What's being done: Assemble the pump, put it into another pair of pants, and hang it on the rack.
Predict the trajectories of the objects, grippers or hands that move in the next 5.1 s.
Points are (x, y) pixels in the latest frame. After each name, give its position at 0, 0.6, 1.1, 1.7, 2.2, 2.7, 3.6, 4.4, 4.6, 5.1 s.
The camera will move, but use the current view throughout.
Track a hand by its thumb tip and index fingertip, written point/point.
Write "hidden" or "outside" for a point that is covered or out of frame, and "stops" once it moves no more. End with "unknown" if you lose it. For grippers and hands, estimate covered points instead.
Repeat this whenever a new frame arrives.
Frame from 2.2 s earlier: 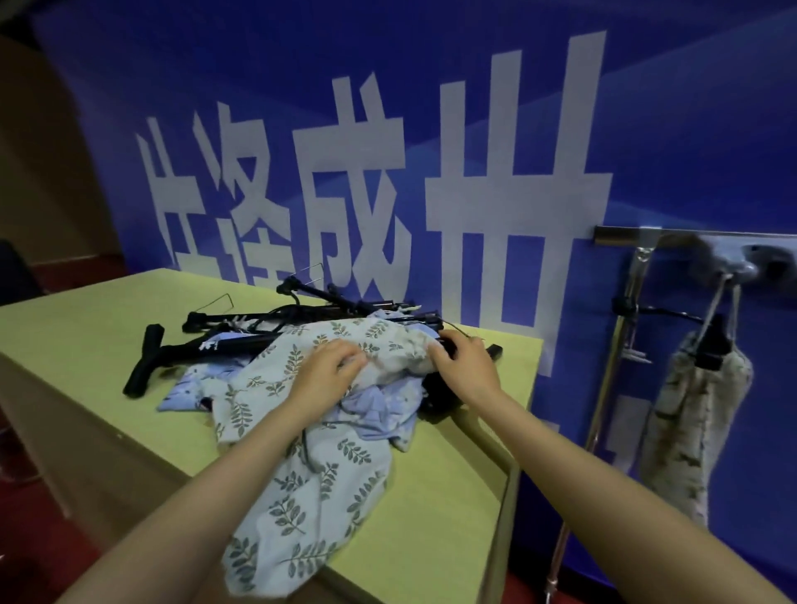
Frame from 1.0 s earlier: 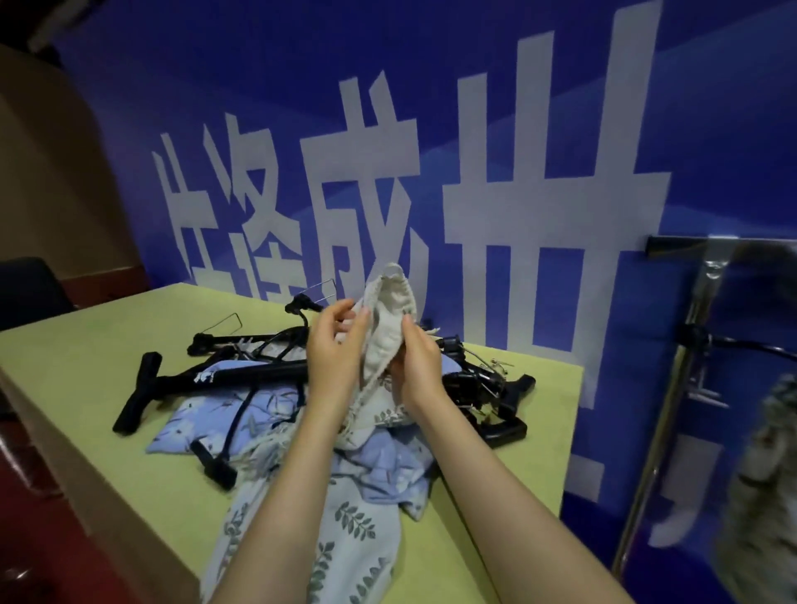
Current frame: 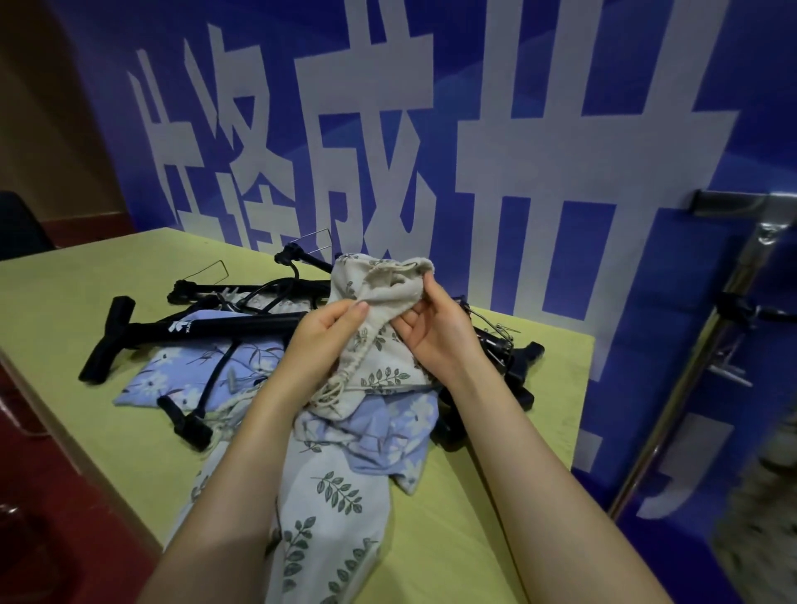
leaf-print drawstring bag: (371, 342) (368, 345) (386, 349) (362, 342) (392, 370) (397, 361) (405, 360) (363, 355) (362, 332) (382, 408)
small metal inflation needle: hidden hidden hidden hidden hidden (521, 326) (530, 280) (376, 327) hidden hidden
left hand: (368, 302)/(386, 313) (328, 284)/(352, 284) (374, 307)/(373, 319) (310, 281)/(333, 279) (371, 297)/(367, 326) (372, 304)/(349, 339) (375, 303)/(354, 336) (334, 282)/(372, 289) (336, 256)/(383, 266) (290, 215)/(332, 224)
right hand: (421, 274)/(392, 278) (412, 277)/(391, 290) (427, 272)/(401, 280) (405, 297)/(398, 293) (534, 294)/(531, 304) (512, 330)/(517, 332) (533, 285)/(526, 297) (383, 326)/(381, 331) (394, 312)/(407, 324) (453, 332)/(471, 332)

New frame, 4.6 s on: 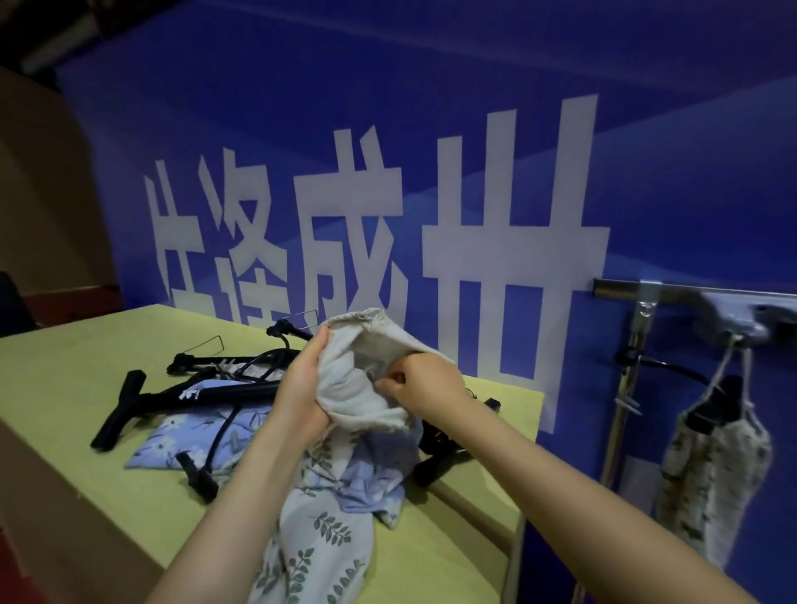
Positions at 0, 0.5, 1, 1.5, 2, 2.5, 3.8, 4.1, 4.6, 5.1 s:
leaf-print drawstring bag: (355, 386) (370, 415) (333, 382) (333, 448) (316, 439) (316, 434) (282, 452) stops
black T-handle hand pump: (249, 394) (249, 394) (249, 394) (249, 394) (270, 390) (288, 339) (318, 312) (320, 324) (311, 314) (321, 307)
left hand: (332, 331)/(368, 338) (303, 305)/(331, 309) (263, 217)/(288, 229) (327, 406)/(304, 436) (290, 396)/(295, 434) (297, 370)/(304, 377) (326, 297)/(331, 308) (326, 309)/(329, 323) (338, 304)/(339, 319) (380, 317)/(384, 331)
right hand: (376, 373)/(386, 383) (418, 383)/(432, 384) (420, 327)/(418, 345) (421, 349)/(410, 358) (368, 383)/(385, 386) (384, 335)/(403, 344) (521, 358)/(513, 387) (524, 360)/(506, 372) (513, 361)/(500, 367) (492, 366)/(464, 393)

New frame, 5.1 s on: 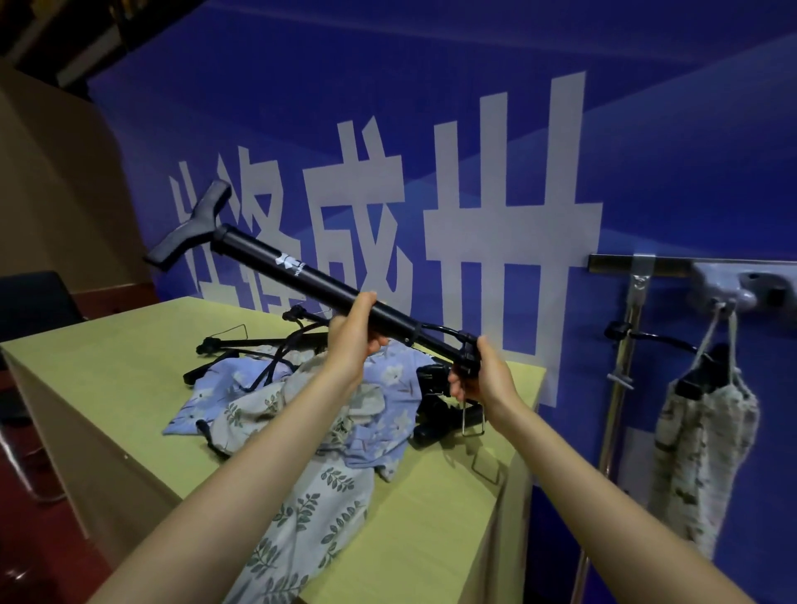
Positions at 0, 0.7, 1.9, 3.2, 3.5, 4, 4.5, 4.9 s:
black T-handle hand pump: (326, 290) (334, 302) (274, 260) (390, 358) (398, 372) (412, 383) (382, 359) (377, 366)
left hand: (374, 296)/(377, 308) (387, 320)/(384, 335) (281, 260)/(303, 288) (406, 307)/(414, 332) (424, 319)/(430, 337) (448, 350)/(448, 342) (407, 338)/(412, 340) (403, 342)/(408, 348)
right hand: (481, 339)/(454, 364) (435, 344)/(414, 369) (331, 294)/(332, 302) (447, 199)/(458, 209) (456, 212)/(469, 228) (477, 237)/(475, 262) (454, 254)/(458, 284) (435, 255)/(443, 275)

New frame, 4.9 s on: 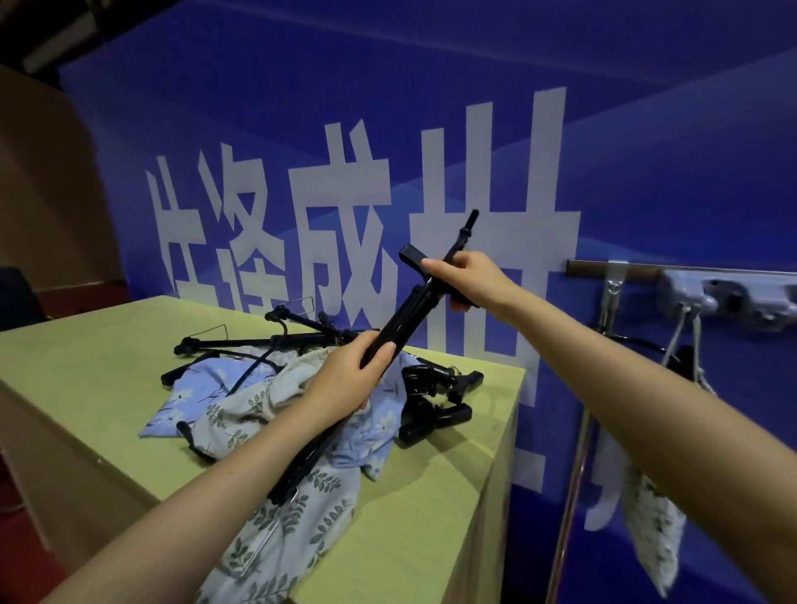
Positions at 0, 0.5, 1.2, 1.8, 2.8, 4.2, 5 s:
leaf-print drawstring bag: (264, 401) (264, 401) (264, 401) (264, 401) (264, 401) (308, 408) (325, 417)
black T-handle hand pump: (367, 365) (368, 356) (388, 350) (407, 336) (370, 343) (418, 386) (432, 363)
left hand: (392, 342)/(397, 348) (391, 343)/(392, 342) (388, 320)/(384, 349) (294, 353)/(282, 385) (285, 320)/(283, 334) (329, 347)/(320, 349) (357, 344)/(360, 365)
right hand: (424, 258)/(431, 277) (434, 277)/(438, 291) (411, 297)/(406, 318) (456, 299)/(449, 311) (378, 328)/(395, 329) (363, 378)/(378, 376) (373, 380)/(367, 344)

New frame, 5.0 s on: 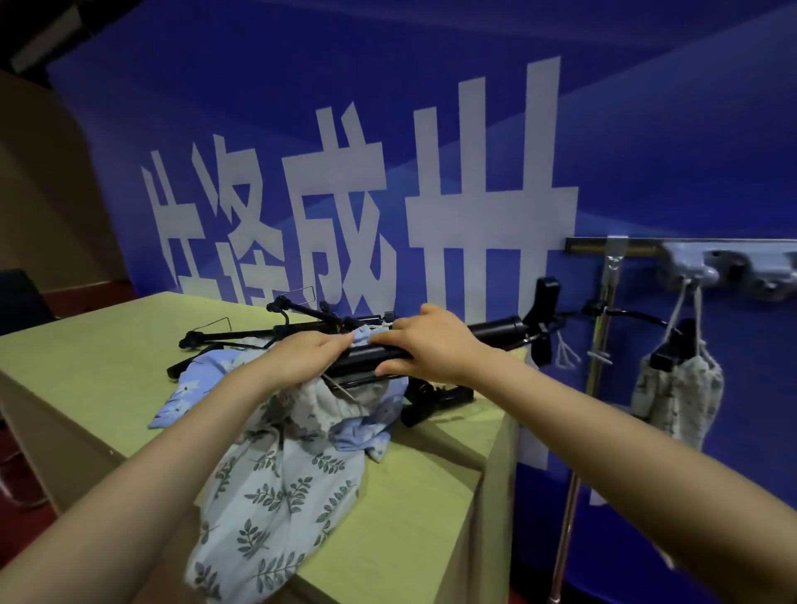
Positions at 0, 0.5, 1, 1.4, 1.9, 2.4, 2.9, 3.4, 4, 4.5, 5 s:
leaf-print drawstring bag: (318, 399) (319, 401) (334, 350) (367, 280) (387, 285) (362, 324) (352, 287) (363, 323) (320, 319) (364, 392) (392, 423)
black T-handle hand pump: (430, 345) (377, 290) (401, 244) (424, 242) (426, 239) (419, 263) (411, 231) (402, 247) (385, 250) (367, 261) (360, 270)
left hand: (354, 329)/(359, 350) (318, 325)/(313, 354) (337, 280)/(349, 303) (370, 233)/(389, 219) (358, 229)/(365, 236) (358, 313)/(359, 341) (331, 193)/(358, 220) (341, 205)/(348, 210) (307, 177)/(330, 171) (329, 186)/(337, 196) (315, 192)/(322, 198)
right hand: (372, 363)/(365, 329) (413, 286)/(423, 312) (400, 196)/(406, 210) (392, 240)/(399, 248) (404, 204)/(406, 222) (415, 226)/(417, 234) (379, 226)/(380, 224) (376, 208)/(377, 236) (358, 245)/(368, 232) (405, 289)/(410, 326) (411, 277)/(437, 288)

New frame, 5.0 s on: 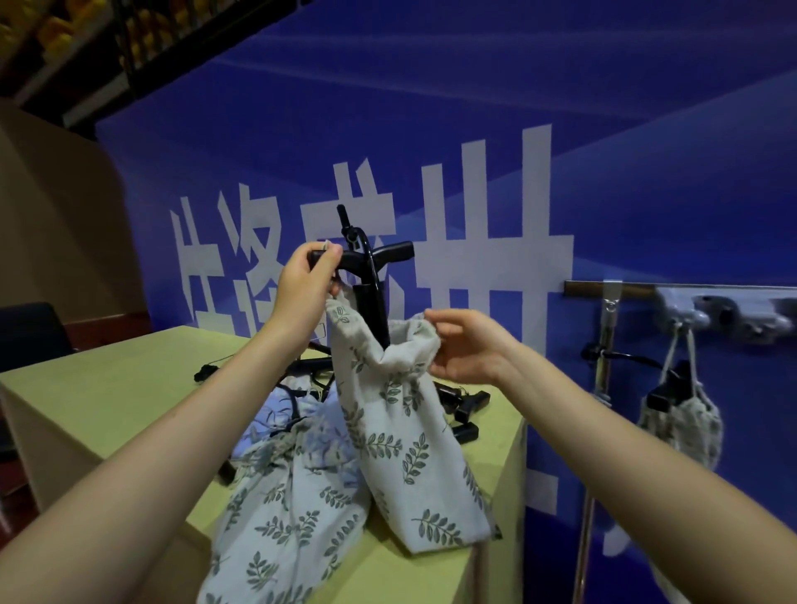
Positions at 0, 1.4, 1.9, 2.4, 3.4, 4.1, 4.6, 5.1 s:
leaf-print drawstring bag: (401, 436) (415, 417) (410, 424) (399, 419) (404, 421) (403, 419) (410, 410) (410, 388)
black T-handle hand pump: (371, 311) (380, 285) (392, 284) (391, 275) (392, 277) (393, 283) (392, 280) (394, 269)
left hand: (333, 243)/(340, 248) (342, 243)/(355, 250) (370, 234)/(374, 231) (339, 224)/(360, 227) (339, 238)/(362, 239) (375, 232)/(388, 245) stops
right hand: (418, 318)/(441, 328) (421, 256)/(413, 256) (392, 248)/(389, 243) (402, 253)/(400, 250) (404, 252)/(403, 250) (399, 239)/(405, 265) (438, 241)/(428, 244) (436, 214)/(436, 219)

